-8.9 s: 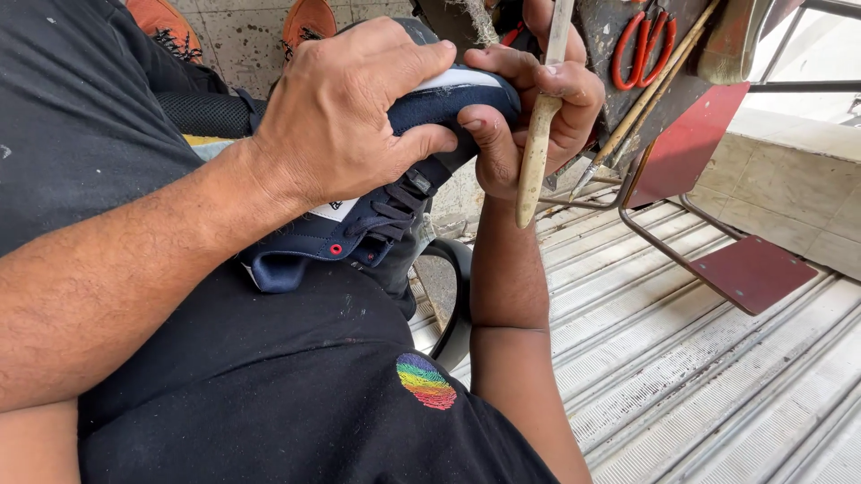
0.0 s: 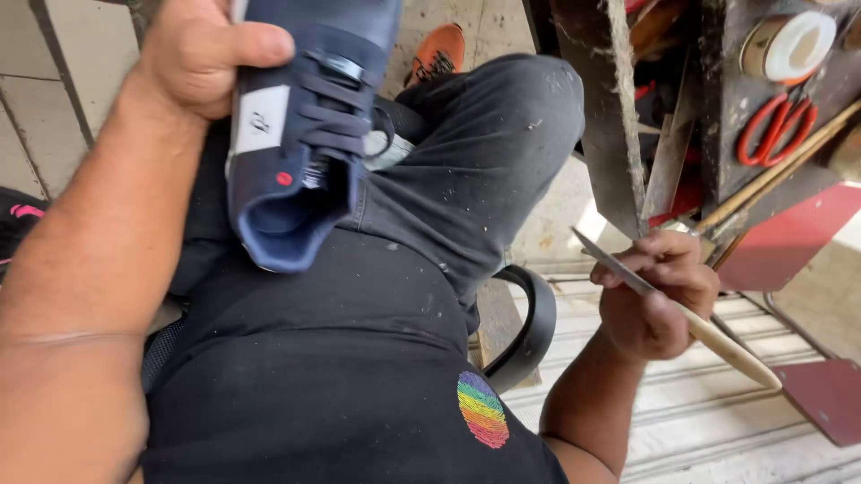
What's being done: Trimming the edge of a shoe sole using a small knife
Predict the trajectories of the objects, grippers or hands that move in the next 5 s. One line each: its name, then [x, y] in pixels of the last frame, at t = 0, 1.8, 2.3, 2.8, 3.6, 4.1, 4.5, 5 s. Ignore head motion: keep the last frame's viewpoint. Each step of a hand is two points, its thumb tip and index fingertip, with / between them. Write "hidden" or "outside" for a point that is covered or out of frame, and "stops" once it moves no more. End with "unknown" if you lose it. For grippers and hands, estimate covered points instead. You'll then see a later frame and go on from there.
navy sneaker with white sole: [307, 114] [467, 147] hidden hidden [471, 147] stops
knife with cream handle: [677, 312] [661, 169] [644, 176] [649, 185] [670, 184] [675, 176] [672, 178] [655, 183]
left hand: [282, 48]/[299, 12] [565, 37]/[550, 62] unknown
right hand: [654, 292]/[657, 273] [568, 100]/[594, 106] [559, 105]/[578, 119] [563, 110]/[575, 126] [578, 103]/[587, 123] [589, 87]/[604, 103] [575, 96]/[589, 113] [567, 105]/[577, 125]

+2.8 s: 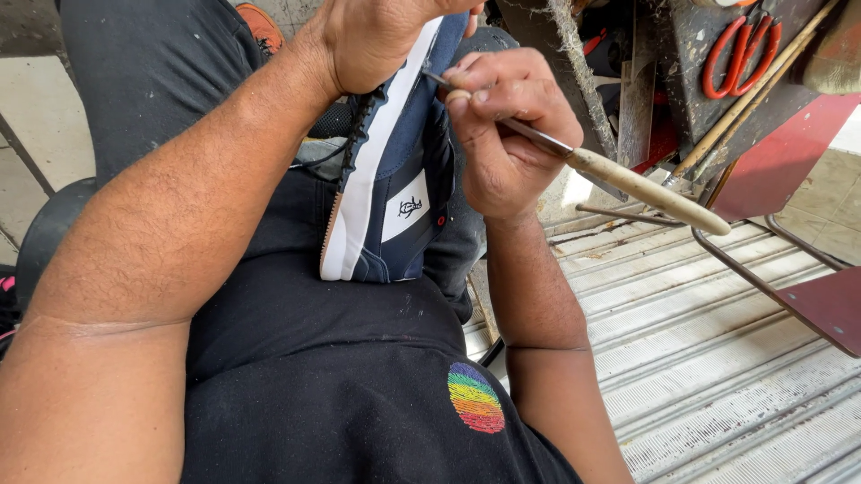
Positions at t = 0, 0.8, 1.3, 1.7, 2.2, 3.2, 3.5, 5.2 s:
knife with cream handle: [573, 156] [593, 152] [597, 143] [594, 145] [577, 154] [577, 141] [572, 146] [605, 47]
right hand: [465, 92]/[482, 107] [476, 83]/[493, 102] [484, 62]/[504, 76] [472, 75]/[491, 90] [465, 86]/[483, 106] [466, 87]/[490, 98] [459, 89]/[480, 101] [513, 46]/[533, 50]

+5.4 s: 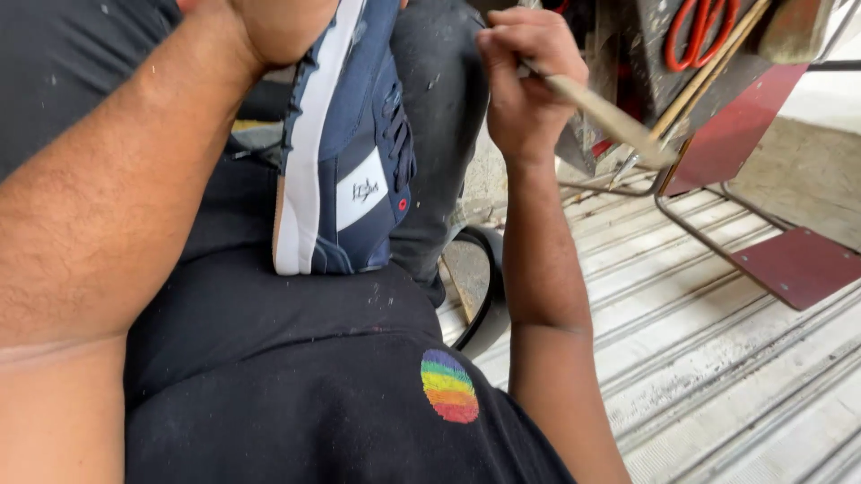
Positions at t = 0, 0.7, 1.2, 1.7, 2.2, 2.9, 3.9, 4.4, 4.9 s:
knife with cream handle: [565, 87] [570, 95] [560, 104] [552, 99] [550, 102] [551, 91] [551, 98] [551, 97] [561, 92]
right hand: [483, 26]/[492, 37] [431, 53]/[464, 53] [429, 64]/[458, 69] [426, 55]/[457, 62] [424, 56]/[453, 65] [434, 31]/[456, 42] [435, 37]/[464, 49] [428, 41]/[458, 53] [437, 33]/[469, 49]

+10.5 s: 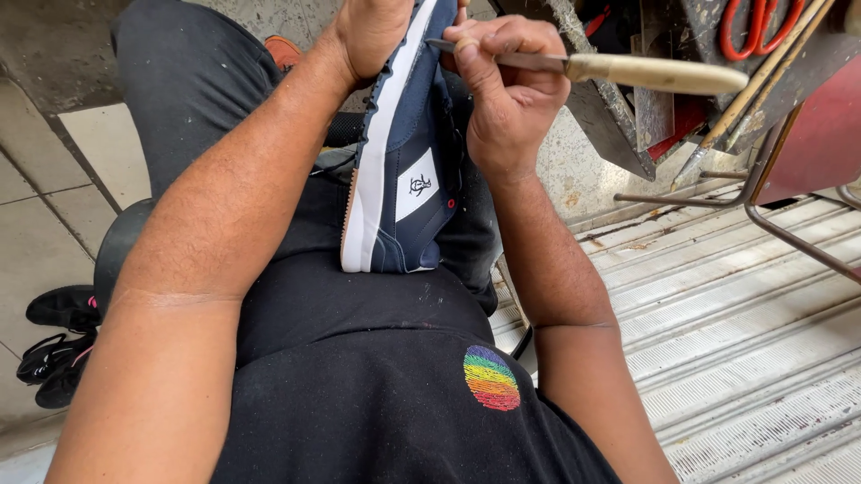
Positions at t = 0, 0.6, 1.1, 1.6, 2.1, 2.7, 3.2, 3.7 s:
knife with cream handle: [576, 66] [578, 66] [569, 75] [564, 80] [570, 64] [560, 67] [568, 66] [574, 71]
right hand: [464, 39]/[490, 45] [460, 45]/[485, 52] [456, 47]/[483, 54] [453, 53]/[478, 57] [454, 48]/[480, 53] [448, 55]/[473, 59] [451, 46]/[479, 51] [447, 51]/[471, 64]

